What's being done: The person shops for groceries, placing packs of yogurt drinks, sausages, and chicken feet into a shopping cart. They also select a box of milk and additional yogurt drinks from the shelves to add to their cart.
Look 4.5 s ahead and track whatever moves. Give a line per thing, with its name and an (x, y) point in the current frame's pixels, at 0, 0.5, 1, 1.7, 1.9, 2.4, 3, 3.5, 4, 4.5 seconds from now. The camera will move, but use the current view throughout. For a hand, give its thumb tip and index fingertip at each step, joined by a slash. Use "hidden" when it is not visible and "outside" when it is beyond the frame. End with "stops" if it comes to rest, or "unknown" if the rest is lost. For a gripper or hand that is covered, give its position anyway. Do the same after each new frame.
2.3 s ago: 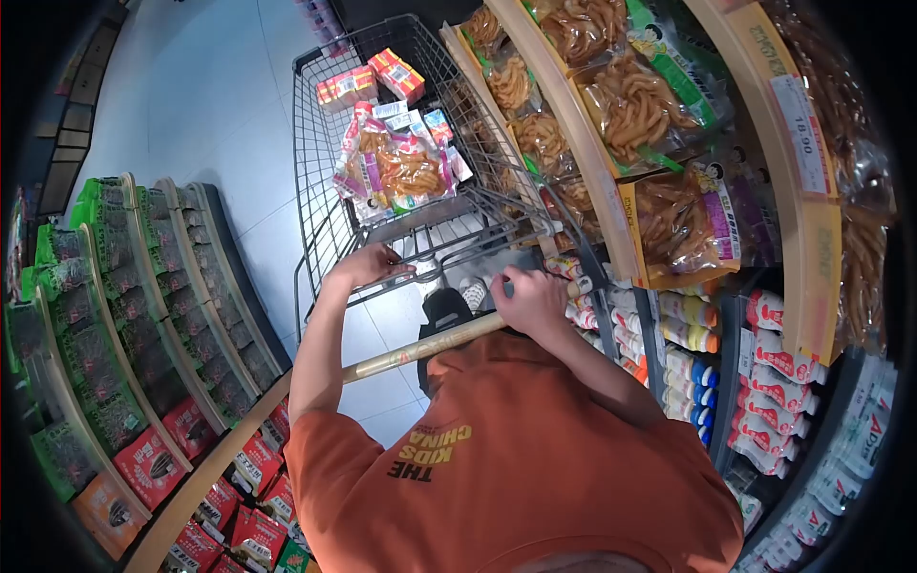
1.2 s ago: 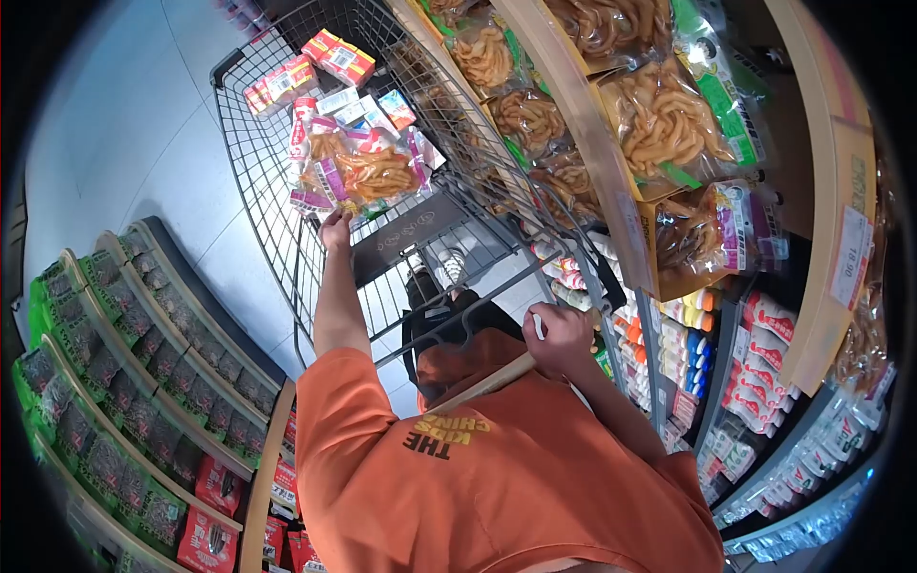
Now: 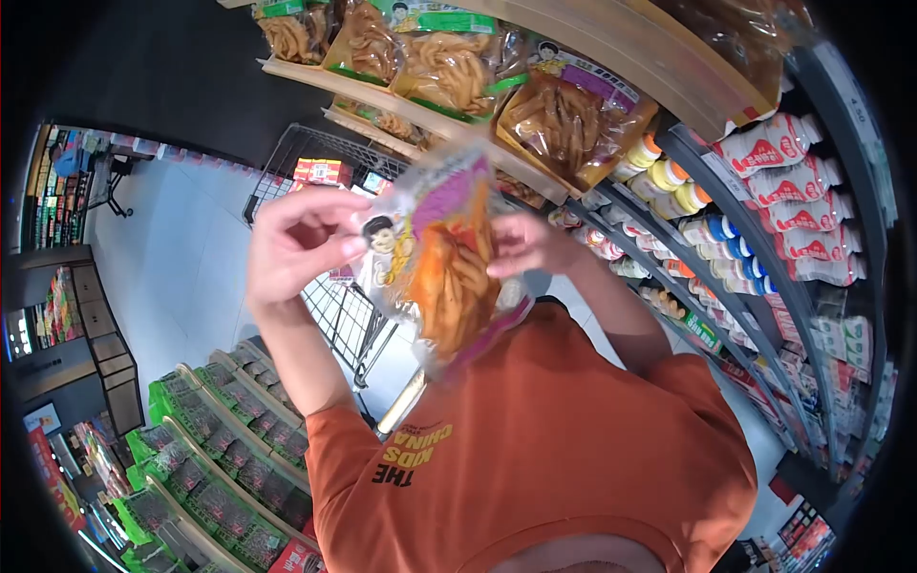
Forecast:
wire shopping cart: (332, 251) (332, 251) (332, 251) (332, 251) (332, 251) (398, 270) (402, 288) (364, 289) (334, 256) (347, 252)
purple-labelled chicken feet pack: (444, 269) (576, 148) (572, 104) (573, 110) stops
purple-labelled chicken feet pack: (349, 250) (349, 250) (349, 250) (349, 250) (349, 250) (349, 250) (349, 250) (349, 250) (366, 262) (359, 258)
left hand: (359, 250)/(361, 203) (461, 189)/(455, 163) (448, 243)/(444, 228) (492, 233)/(485, 213) (462, 237)/(452, 222) (399, 279)/(403, 280) (436, 303)/(430, 301) (393, 284)/(391, 289) (370, 283)/(373, 283) (363, 279)/(360, 281)
right hand: (491, 274)/(467, 248) (599, 167)/(599, 154) (600, 119)/(602, 109) (599, 132)/(628, 121) (614, 161)/(643, 144) (472, 260)/(474, 242) (490, 286)/(486, 250) (493, 296)/(493, 271) (492, 285)/(489, 269) (491, 284)/(491, 269)

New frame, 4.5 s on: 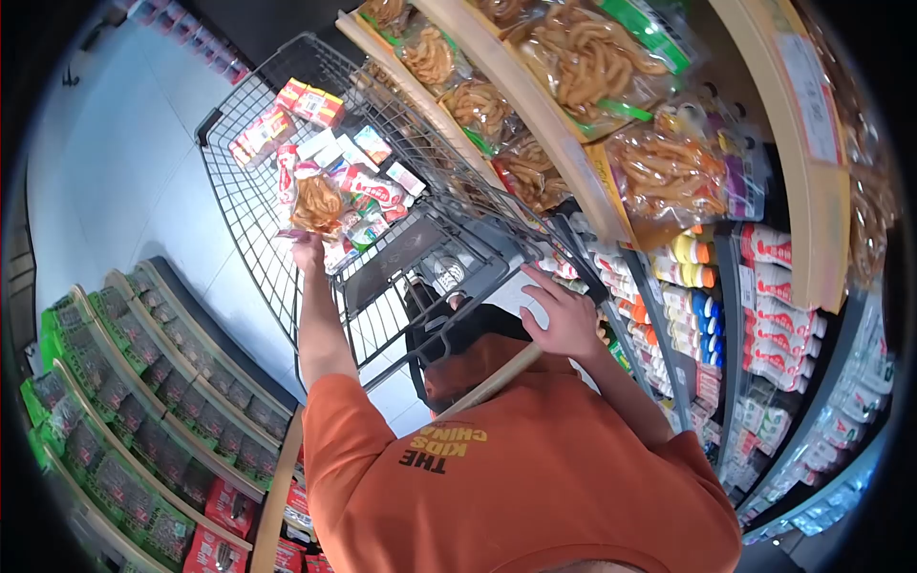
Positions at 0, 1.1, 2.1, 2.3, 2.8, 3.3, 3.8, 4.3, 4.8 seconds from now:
wire shopping cart: (365, 222) (442, 268) (442, 268) (442, 268) (442, 268) (442, 268) (442, 268) (442, 268) (449, 284)
purple-labelled chicken feet pack: (315, 203) (728, 447) (719, 223) (715, 214) (716, 217) (717, 217) (703, 203) (686, 195) (686, 195)
left hand: (317, 233)/(311, 233) (670, 294)/(686, 260) (641, 244)/(646, 188) (656, 243)/(646, 179) unknown
right hand: (527, 312)/(531, 294) (626, 347)/(607, 311) (690, 221)/(688, 209) (690, 225)/(696, 219) (641, 270)/(657, 248) (657, 272)/(676, 252) (655, 286)/(667, 276) (558, 311)/(565, 296) (555, 316)/(558, 309)

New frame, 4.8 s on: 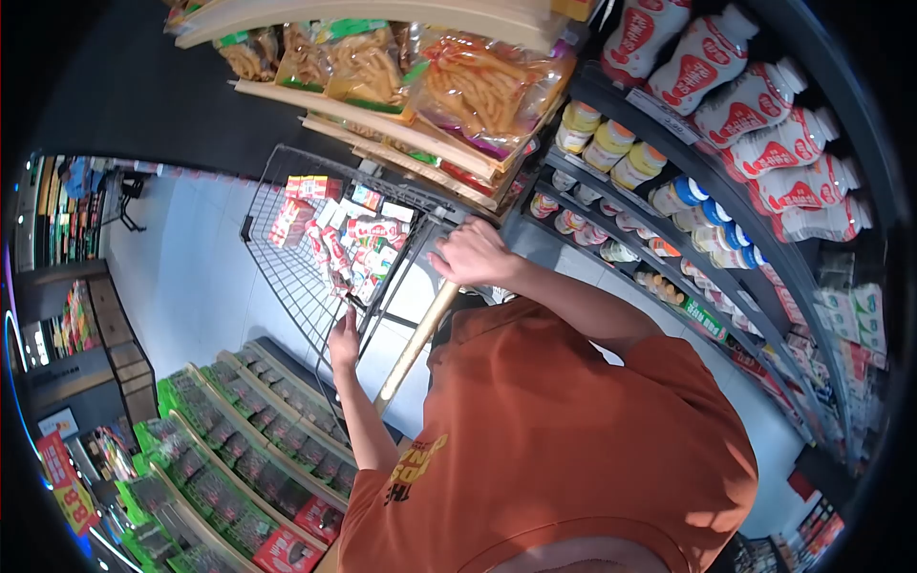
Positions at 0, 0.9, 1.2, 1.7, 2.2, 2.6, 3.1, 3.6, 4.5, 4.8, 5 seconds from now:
wire shopping cart: (355, 265) (346, 312) (352, 325) (400, 342) (490, 350) (530, 408) (552, 445) (608, 440) (643, 444) (630, 458) (616, 465)
left hand: (352, 307)/(352, 317) (354, 326)/(359, 331) (367, 344)/(365, 328) (398, 362)/(401, 358) (465, 387)/(463, 383) (520, 423)/(507, 413) (554, 450)/(543, 442) (577, 461)/(565, 452) (616, 455)/(607, 460) (609, 453)/(600, 447) (609, 449)/(595, 444)
right hand: (433, 259)/(453, 255) (428, 285)/(458, 284) (447, 303)/(461, 296) (499, 337)/(513, 331) (571, 371)/(586, 361) (612, 392)/(628, 381) (642, 432)/(651, 416) (662, 452)/(670, 438) (695, 449)/(703, 438) stops

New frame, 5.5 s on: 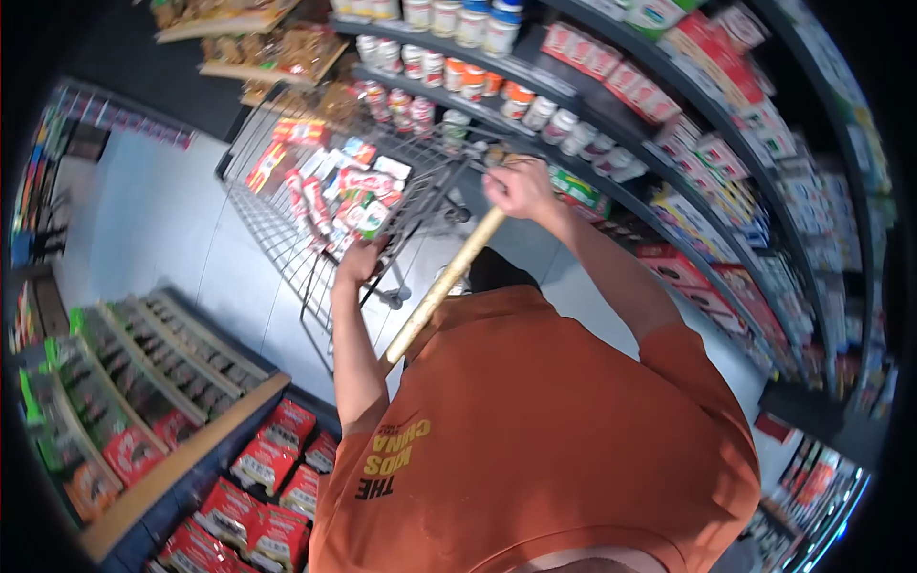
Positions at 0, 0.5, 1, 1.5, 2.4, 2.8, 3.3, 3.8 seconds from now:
wire shopping cart: (358, 215) (363, 212) (362, 214) (364, 222) (394, 204) (437, 173) (410, 131) (372, 112)
left hand: (386, 239)/(381, 250) (384, 239)/(382, 248) (386, 244)/(386, 249) (397, 244)/(393, 259) (417, 246)/(406, 262) (416, 214)/(393, 211) outside outside
right hand: (486, 179)/(497, 183) (488, 180)/(500, 184) (493, 187)/(506, 193) (502, 191)/(512, 195) (522, 202)/(533, 204) (535, 190)/(545, 193) (515, 159)/(525, 163) (501, 134)/(512, 139)

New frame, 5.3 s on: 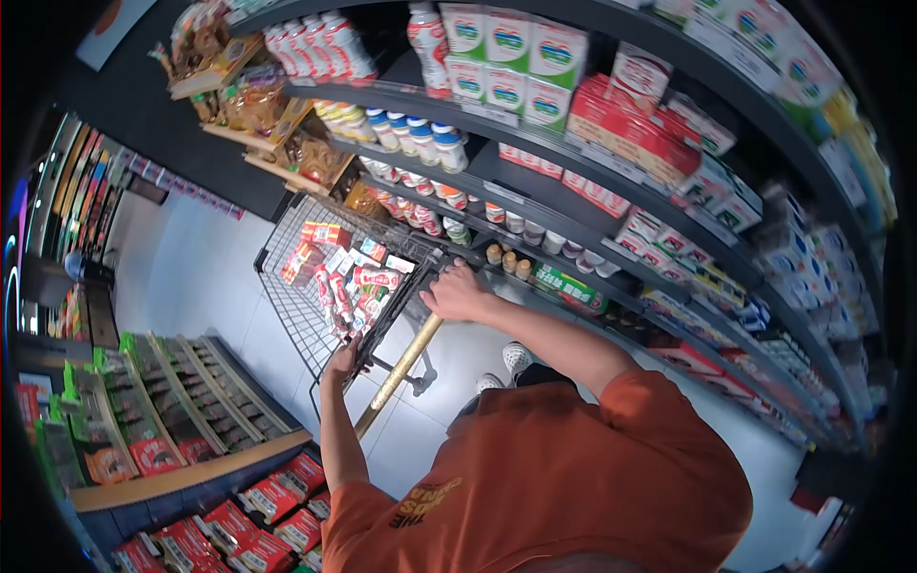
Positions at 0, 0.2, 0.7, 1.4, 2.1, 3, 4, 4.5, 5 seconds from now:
wire shopping cart: (355, 298) (363, 315) (388, 343) (486, 372) (505, 378) (492, 402) (492, 402) (490, 393) (510, 428)
yellow cartoon milk carton multipack: (673, 268) (673, 268) (673, 268) (673, 268) (718, 296) (607, 457) (534, 436) (492, 438) (454, 429)
left hand: (357, 330)/(369, 358) (366, 354)/(371, 368) (393, 379)/(403, 392) (455, 421)/(452, 422) (496, 439)/(496, 433) (589, 463)/(583, 440) (507, 468)/(503, 452) (471, 468)/(469, 460) (449, 442)/(438, 439)
right hand: (425, 297)/(446, 294) (435, 317)/(462, 319) (476, 357)/(501, 355) (587, 398)/(590, 389) (715, 298)/(719, 280) (607, 459)/(597, 442) (581, 424)/(573, 400) (558, 415)/(573, 412) (583, 457)/(589, 439)

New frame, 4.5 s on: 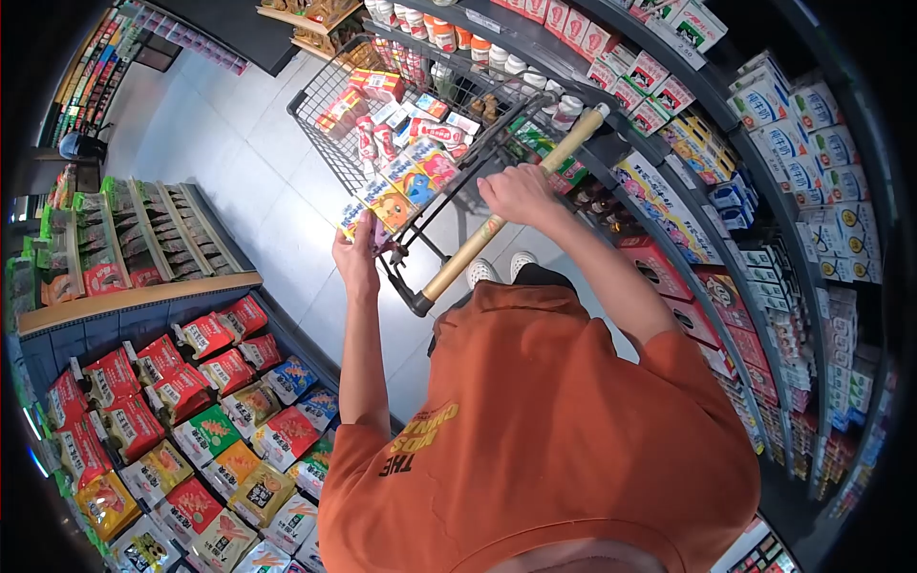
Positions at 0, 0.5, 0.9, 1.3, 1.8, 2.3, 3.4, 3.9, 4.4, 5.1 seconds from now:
wire shopping cart: (413, 150) (422, 182) (428, 179) (428, 175) (429, 174) (434, 183) (448, 188) (461, 184) (458, 173) (447, 162)
yellow cartoon milk carton multipack: (400, 192) (368, 191) (391, 212) (400, 218) (394, 225) (395, 225) (399, 226) hidden hidden hidden
left hand: (365, 212)/(368, 211) (355, 193)/(347, 196) (386, 210)/(382, 208) (396, 219)/(394, 215) (398, 223)/(390, 219) (399, 233)/(390, 215) (405, 222)/(369, 226) (495, 207)/(482, 192) (505, 236)/(496, 210) (507, 216)/(492, 211)
right hand: (480, 182)/(502, 195) (500, 231)/(513, 220) (523, 230)/(542, 231) (525, 234)/(541, 235) (529, 235)/(545, 239) (528, 240)/(543, 245) (522, 251)/(538, 257) (543, 273)/(553, 267) (643, 305)/(644, 296) (668, 335)/(666, 333)

